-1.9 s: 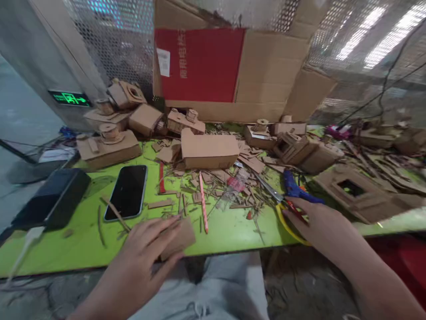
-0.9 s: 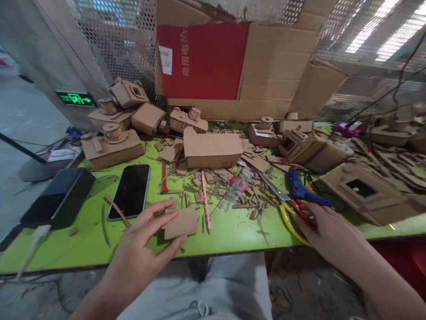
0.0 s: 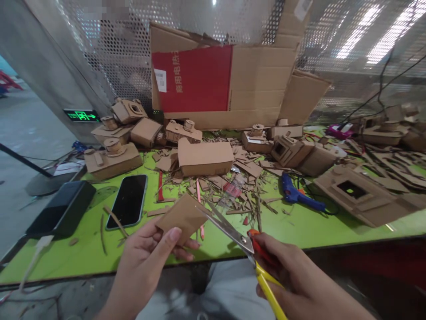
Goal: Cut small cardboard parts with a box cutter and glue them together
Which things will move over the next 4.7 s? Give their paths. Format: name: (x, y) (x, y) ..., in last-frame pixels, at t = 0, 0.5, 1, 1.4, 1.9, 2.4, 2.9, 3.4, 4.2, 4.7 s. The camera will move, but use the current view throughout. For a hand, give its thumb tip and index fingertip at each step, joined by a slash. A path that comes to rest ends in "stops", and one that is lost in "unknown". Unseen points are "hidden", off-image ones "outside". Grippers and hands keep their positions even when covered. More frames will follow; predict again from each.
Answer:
small rectangular cardboard piece: (182, 219) (187, 223) (180, 222) (176, 243) (182, 243) (184, 240) (182, 246) (187, 244) (192, 229) (191, 221)
scissors with red and yellow handles: (250, 249) (250, 251) (266, 238) (286, 204) stops
green box cutter: hidden hidden hidden hidden hidden hidden hidden hidden (248, 146) (212, 186)
clear plastic ruler with pink label: (228, 195) (228, 195) (228, 195) (228, 195) (228, 195) (242, 188) stops
left hand: (181, 226)/(182, 219) (187, 227)/(189, 229) (177, 228)/(179, 223) (156, 252)/(176, 238) (171, 257)/(180, 238) (175, 255)/(183, 232) (173, 259)/(179, 234) (180, 259)/(185, 238) (182, 239)/(193, 227) (189, 256)/(195, 235)
right hand: (255, 278)/(254, 268) (248, 279)/(263, 282) (264, 253)/(274, 261) (293, 214)/(300, 208) (229, 232)/(218, 217) (246, 207)/(236, 198) (282, 182)/(277, 180) (226, 166)/(227, 157) (236, 172)/(233, 173) (181, 182)/(183, 193)

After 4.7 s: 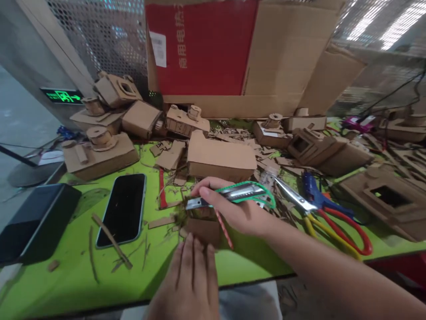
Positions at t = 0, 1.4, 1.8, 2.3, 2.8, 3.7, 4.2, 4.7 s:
green box cutter: (234, 196) (231, 217) (231, 217) (232, 215) (232, 220) (235, 218) (238, 219) (241, 218)
left hand: (203, 279)/(207, 250) (229, 260)/(224, 250) (224, 259)/(223, 248) (219, 258)/(221, 246) (222, 261)/(221, 244) (221, 258)/(223, 244) (216, 255)/(220, 244) (217, 257)/(219, 244)
right hand: (193, 191)/(194, 201) (198, 230)/(190, 220) (200, 229)/(193, 219) (201, 226)/(192, 218) (200, 230)/(192, 221) (201, 228)/(192, 221) (203, 229)/(196, 223) (205, 229)/(198, 223)

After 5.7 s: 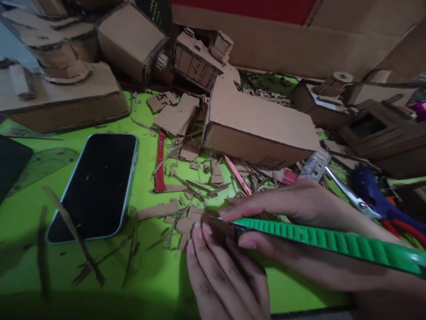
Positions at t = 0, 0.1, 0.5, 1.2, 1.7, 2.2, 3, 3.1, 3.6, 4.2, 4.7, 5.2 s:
green box cutter: (326, 240) (327, 235) (326, 228) (326, 239) (326, 233) (323, 226) (323, 233) (326, 231) (333, 240) (331, 239) (335, 237) (338, 244)
left hand: (235, 257)/(231, 246) (236, 259)/(230, 247) (234, 259)/(231, 248) (232, 260)/(231, 245) (230, 258)/(231, 245) (228, 257)/(236, 243) (225, 258)/(231, 243) (229, 259)/(231, 244) stops
right hand: (237, 237)/(221, 227) (237, 237)/(222, 229) (236, 234)/(222, 224) (236, 238)/(223, 230) (233, 239)/(221, 226) (232, 231)/(221, 223) (233, 237)/(221, 228) (235, 237)/(222, 229) (238, 244)/(224, 232) (238, 242)/(226, 231) (241, 239)/(229, 230) (242, 246)/(231, 231)

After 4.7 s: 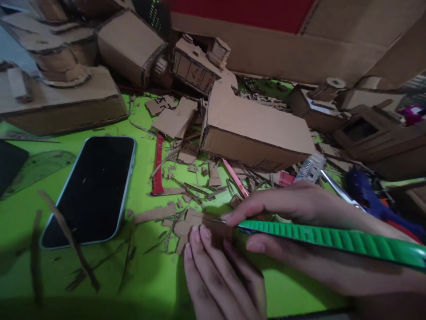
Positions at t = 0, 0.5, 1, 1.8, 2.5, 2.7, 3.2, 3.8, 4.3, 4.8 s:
small rectangular cardboard piece: (202, 230) (203, 230) (203, 230) (203, 230) (203, 231) (203, 230) (203, 231) (202, 230) (203, 230) (212, 246)
green box cutter: (331, 240) (334, 247) (334, 246) (338, 245) (335, 244) (336, 244) (335, 247) (339, 243) (346, 234) (347, 256)
left hand: (230, 263)/(229, 247) (231, 263)/(229, 247) (231, 263)/(229, 250) (226, 259)/(228, 246) (221, 257)/(226, 248) (223, 254)/(227, 247) (228, 257)/(229, 248) (220, 256)/(226, 244) (230, 263)/(230, 240) (258, 310)/(255, 259)
right hand: (240, 242)/(228, 233) (241, 249)/(230, 234) (244, 252)/(232, 235) (243, 248)/(233, 235) (252, 256)/(232, 234) (246, 248)/(236, 235) (248, 259)/(237, 235) (255, 248)/(241, 237) (251, 230)/(244, 231) (230, 237)/(224, 222)

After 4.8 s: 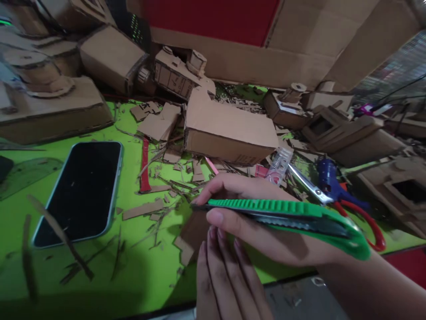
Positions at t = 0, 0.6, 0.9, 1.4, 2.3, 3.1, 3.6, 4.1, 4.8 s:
small rectangular cardboard piece: (196, 235) (200, 223) stops
green box cutter: (286, 220) (291, 231) (290, 231) (293, 233) (292, 249) (297, 242) (304, 246) (308, 248) (304, 243)
left hand: (234, 280)/(234, 241) (228, 268)/(218, 235) (231, 268)/(218, 234) (228, 263)/(217, 233) (233, 267)/(225, 229) (234, 265)/(222, 231) (230, 268)/(218, 233) (224, 261)/(216, 233) (224, 262)/(217, 232)
right hand: (205, 219)/(201, 208) (221, 224)/(213, 208) (221, 224)/(214, 208) (220, 226)/(210, 212) (218, 222)/(206, 218) (224, 221)/(213, 219) (227, 224)/(216, 221) (229, 229)/(218, 222) (223, 220)/(214, 216)

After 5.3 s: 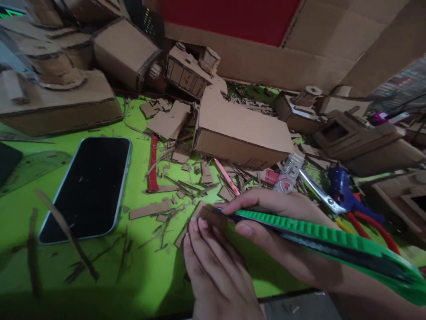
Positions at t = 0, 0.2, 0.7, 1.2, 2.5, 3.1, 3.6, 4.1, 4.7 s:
green box cutter: (324, 243) (326, 251) (329, 255) (329, 253) (333, 248) (335, 257) (333, 253) (351, 273) (310, 247)
left hand: (232, 267)/(225, 235) (232, 269)/(225, 233) (235, 268)/(223, 235) (233, 267)/(217, 233) unknown
right hand: (233, 224)/(225, 223) (229, 223)/(220, 223) (235, 231)/(227, 227) (235, 232)/(225, 224) (243, 234)/(234, 227) (240, 234)/(232, 228) (241, 233)/(233, 231) (250, 227)/(240, 222) (232, 232)/(221, 221)

